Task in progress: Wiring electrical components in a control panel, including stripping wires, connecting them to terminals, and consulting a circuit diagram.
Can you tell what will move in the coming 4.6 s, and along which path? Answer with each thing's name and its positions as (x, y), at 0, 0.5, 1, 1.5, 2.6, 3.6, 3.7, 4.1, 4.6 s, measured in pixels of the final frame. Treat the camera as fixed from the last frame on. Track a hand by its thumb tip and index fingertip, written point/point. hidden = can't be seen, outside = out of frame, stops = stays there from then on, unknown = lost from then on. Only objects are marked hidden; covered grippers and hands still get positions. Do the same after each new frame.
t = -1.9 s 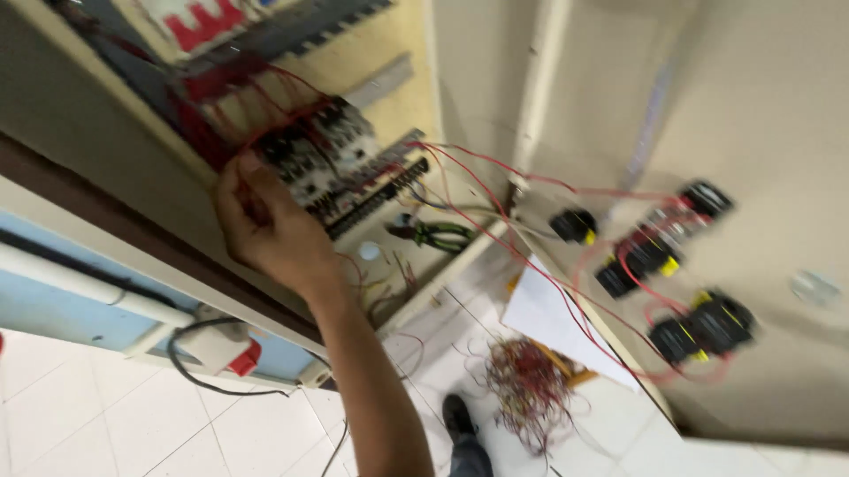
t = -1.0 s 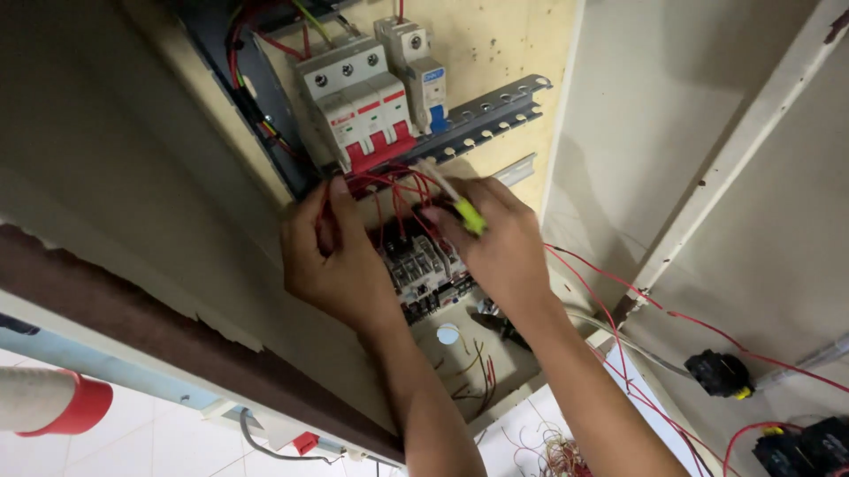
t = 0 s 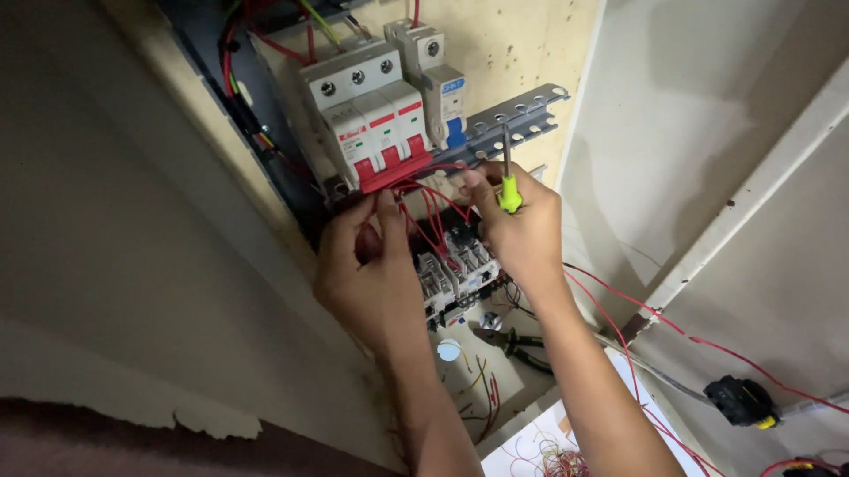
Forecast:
screwdriver with lime-green handle: (509, 192) (474, 212) (473, 215) (476, 218) (378, 248) (387, 239) (427, 260) (645, 392) outside
bunch of red wires: (398, 189) (356, 207) (350, 210) (343, 214) (345, 206) (343, 200) (340, 206) (337, 212) (327, 199)
left hand: (383, 194)/(372, 194) (338, 218)/(320, 220) (332, 223)/(317, 222) (326, 231)/(312, 230) (318, 241)/(314, 242) (346, 271)/(336, 255) (347, 274)/(337, 256) (351, 313)/(337, 300) (398, 361)/(374, 320)
right hand: (470, 177)/(471, 179) (448, 196)/(454, 192) (449, 200)/(451, 191) (449, 197)/(451, 197) (353, 222)/(343, 220) (377, 228)/(383, 229) (397, 250)/(409, 250) (568, 374)/(586, 382) outside

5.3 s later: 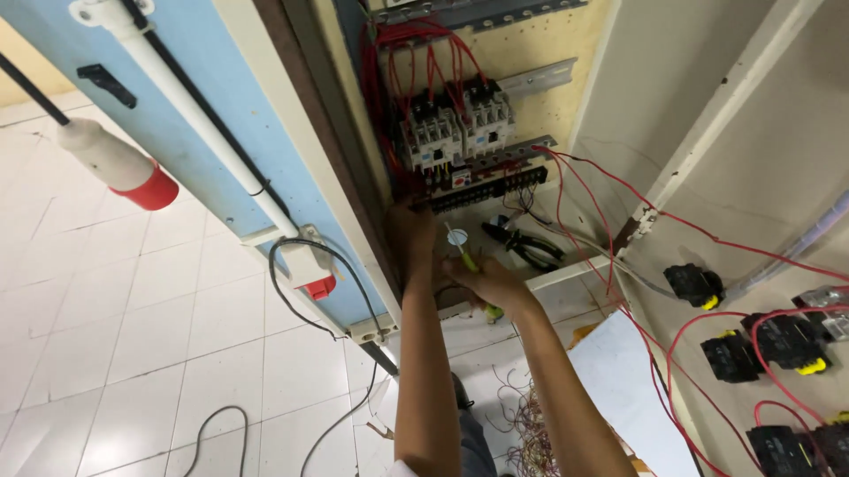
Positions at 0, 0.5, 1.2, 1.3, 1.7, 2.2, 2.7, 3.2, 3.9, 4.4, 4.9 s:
screwdriver with lime-green handle: (471, 266) (525, 228) (530, 179) (541, 181) (546, 175) (561, 179) (587, 174) (585, 169) (573, 179) stops
left hand: (422, 207)/(431, 211) (424, 208)/(428, 202) (422, 198)/(420, 199) (425, 199)/(421, 201) (429, 203)/(415, 204) (540, 213)/(530, 175) (537, 218)/(537, 168) (538, 209)/(541, 165) (530, 213)/(537, 167) (523, 191)/(549, 158) (525, 188)/(545, 157)
right hand: (451, 269)/(453, 275) (501, 231)/(505, 238) (519, 182)/(531, 181) (524, 184)/(538, 184) (538, 176)/(551, 170) (552, 175)/(561, 179) (560, 178)/(565, 168) (563, 163)/(564, 162) (567, 174)/(571, 179) (560, 166)/(565, 167) (559, 169)/(564, 177)

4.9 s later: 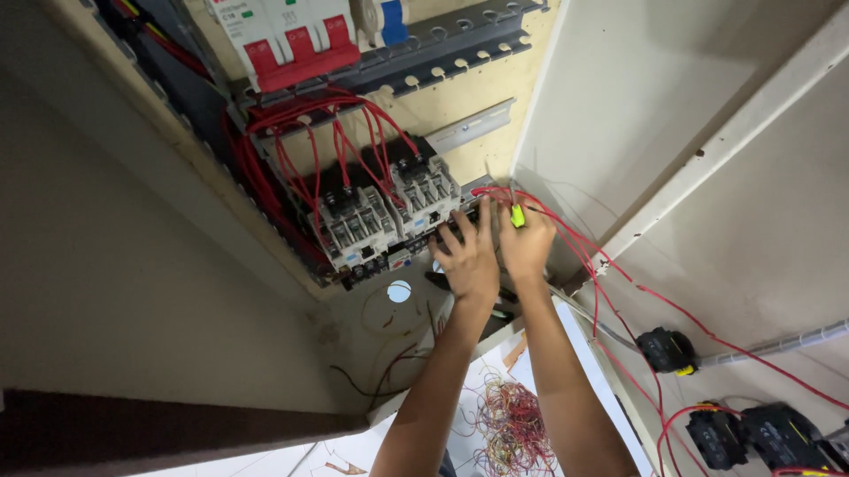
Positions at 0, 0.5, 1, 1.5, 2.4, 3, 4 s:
screwdriver with lime-green handle: (517, 215) (509, 219) (519, 217) (533, 227) (532, 199) (535, 204) (537, 205)
left hand: (466, 226)/(484, 194) (464, 232)/(481, 200) (467, 230)/(482, 198) (473, 234)/(485, 204) (486, 251)/(482, 204) (482, 245)/(481, 204) (483, 242)/(482, 204)
right hand: (499, 199)/(506, 209) (491, 215)/(501, 215) (503, 201)/(515, 202) (506, 211)/(505, 207) (502, 189)/(505, 183) (511, 194)/(514, 190) (508, 185)/(511, 185)

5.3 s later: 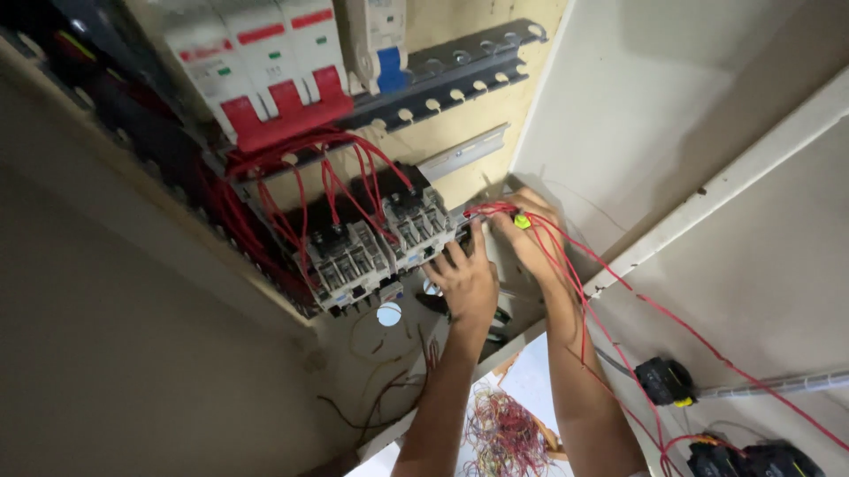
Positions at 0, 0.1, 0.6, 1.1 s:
screwdriver with lime-green handle: (521, 220) (520, 217) (510, 207) (530, 235)
right hand: (493, 212)/(492, 212) (491, 210)/(490, 210) (476, 197)/(479, 197) (514, 220)/(519, 235)

